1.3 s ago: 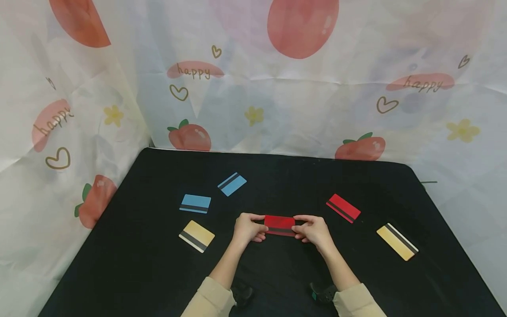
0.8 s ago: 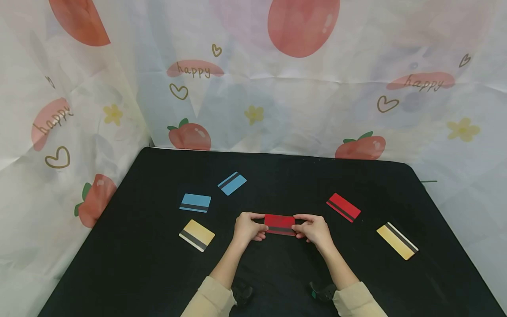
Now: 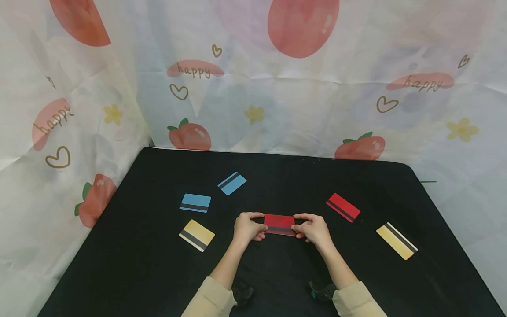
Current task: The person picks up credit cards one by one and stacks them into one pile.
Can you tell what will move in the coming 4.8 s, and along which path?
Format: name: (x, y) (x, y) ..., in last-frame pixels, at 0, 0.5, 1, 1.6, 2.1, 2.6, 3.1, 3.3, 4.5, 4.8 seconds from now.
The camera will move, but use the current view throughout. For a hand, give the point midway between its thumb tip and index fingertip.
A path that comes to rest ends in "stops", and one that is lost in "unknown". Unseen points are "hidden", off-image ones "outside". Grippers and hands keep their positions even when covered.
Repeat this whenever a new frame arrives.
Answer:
gold credit card: (196, 235) (196, 235) (196, 235) (196, 235) (196, 235) (196, 235) (199, 232) (198, 232) (202, 229) (206, 227)
left hand: (275, 220) (270, 215) (242, 209) (209, 209) (184, 212) (182, 215) (184, 216) (186, 218) (197, 224) (201, 222)
right hand: (301, 221) (305, 218) (292, 221) (264, 227) (243, 235) (233, 232) (230, 230) (229, 231) (230, 226) (234, 224)

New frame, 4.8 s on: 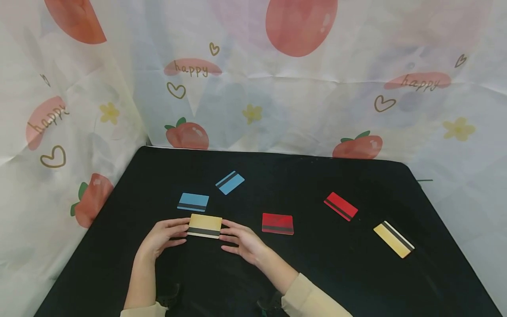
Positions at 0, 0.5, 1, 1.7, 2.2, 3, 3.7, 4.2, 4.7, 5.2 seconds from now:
gold credit card: (204, 226) (214, 221) (223, 216) (242, 211) (258, 211) (275, 216) (279, 221) stops
left hand: (199, 221) (208, 218) (217, 215) (237, 211) (252, 210) (270, 215) (274, 220) stops
right hand: (233, 223) (240, 218) (248, 213) (266, 211) (282, 213) (298, 218) (301, 223) stops

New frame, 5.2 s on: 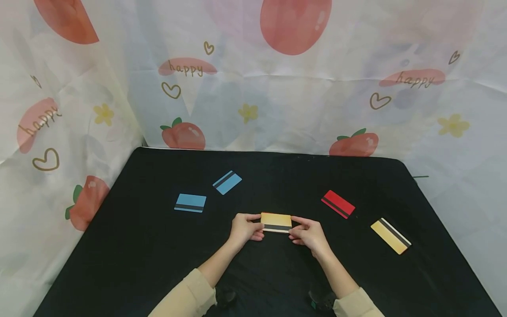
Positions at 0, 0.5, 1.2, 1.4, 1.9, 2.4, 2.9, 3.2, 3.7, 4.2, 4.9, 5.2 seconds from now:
left hand: (273, 219) (273, 219) (272, 218) (272, 218) (259, 211) (220, 202) (188, 196) (179, 194) (174, 189) (176, 187) (183, 190) (187, 192)
right hand: (299, 223) (299, 223) (299, 222) (299, 222) (297, 217) (277, 211) (255, 208) (245, 205) (235, 200) (229, 196) stops

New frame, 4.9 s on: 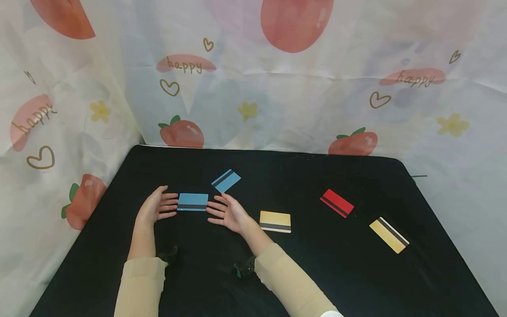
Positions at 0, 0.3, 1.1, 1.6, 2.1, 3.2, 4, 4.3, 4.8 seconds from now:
blue credit card: (193, 202) (193, 202) (192, 201) (199, 201) (209, 199) (243, 206) (265, 211) (268, 213) (273, 218)
left hand: (181, 189) (185, 191) (189, 197) (194, 197) (205, 197) (238, 201) (260, 206) (263, 209) (268, 213)
right hand: (227, 195) (227, 195) (227, 195) (223, 200) (233, 197) (266, 203) (287, 212) (291, 214) (295, 217)

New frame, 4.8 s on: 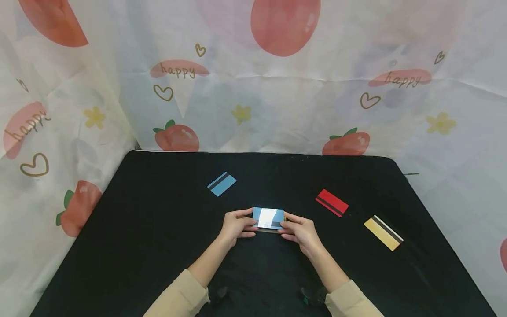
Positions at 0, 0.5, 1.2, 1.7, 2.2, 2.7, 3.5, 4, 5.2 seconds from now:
blue credit card: (269, 218) (271, 220) (272, 220) (270, 220) (269, 220) (269, 220) (268, 220) (260, 213) (260, 213)
left hand: (263, 214) (266, 216) (268, 217) (268, 217) (268, 217) (268, 218) (268, 218) (267, 217) (222, 192)
right hand: (290, 217) (292, 220) (295, 220) (293, 220) (292, 220) (292, 221) (291, 220) (293, 216) (265, 184)

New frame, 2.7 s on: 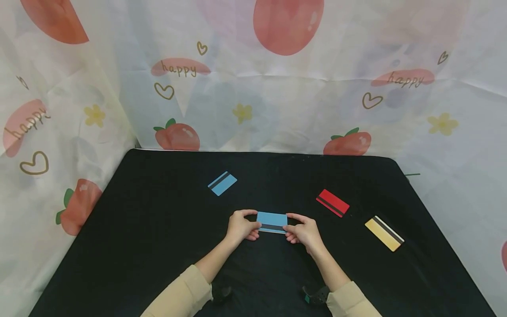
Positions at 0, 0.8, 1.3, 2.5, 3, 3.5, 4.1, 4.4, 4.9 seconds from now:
blue credit card: (272, 222) (271, 222) (262, 215) stops
left hand: (269, 217) (269, 218) (268, 216) (223, 191) (214, 189) (212, 185) (212, 184) (214, 184) (217, 185)
right hand: (293, 221) (292, 220) (294, 216) (266, 184) (259, 175) (251, 168) (250, 166) (249, 168) (248, 172)

